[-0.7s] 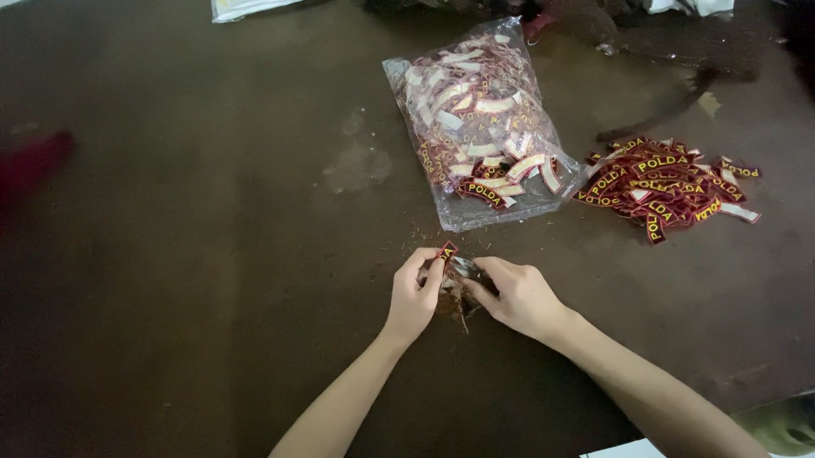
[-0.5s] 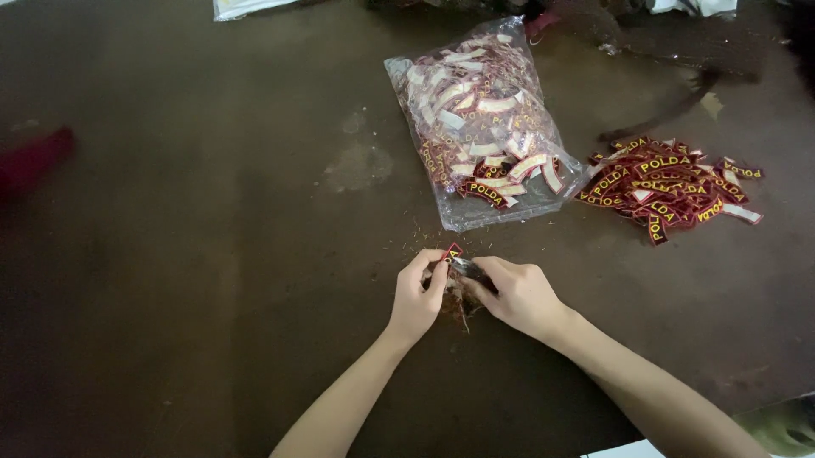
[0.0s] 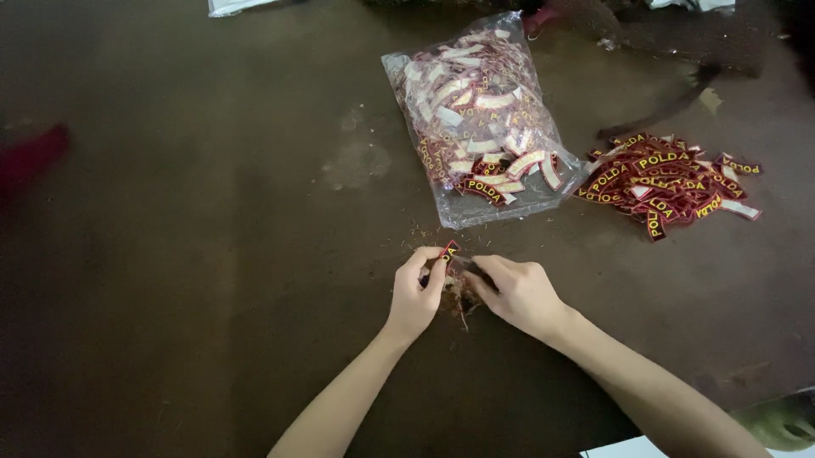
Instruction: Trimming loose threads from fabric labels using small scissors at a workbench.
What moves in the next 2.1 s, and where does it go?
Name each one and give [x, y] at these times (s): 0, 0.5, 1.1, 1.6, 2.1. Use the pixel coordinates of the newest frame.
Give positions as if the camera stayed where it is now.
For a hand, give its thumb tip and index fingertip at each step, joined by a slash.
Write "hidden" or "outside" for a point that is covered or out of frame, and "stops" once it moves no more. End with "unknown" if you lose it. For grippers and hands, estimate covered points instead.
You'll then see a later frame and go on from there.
maroon POLDA fabric label: [444, 256] [443, 257] [442, 258] [446, 267] [438, 273]
small metal thread scissors: [474, 267] [479, 262] [478, 263] [487, 260] [492, 260]
right hand: [471, 278]/[474, 265] [473, 273]/[476, 259] [472, 273]/[474, 258] [466, 271]/[471, 243] [471, 266]/[473, 233]

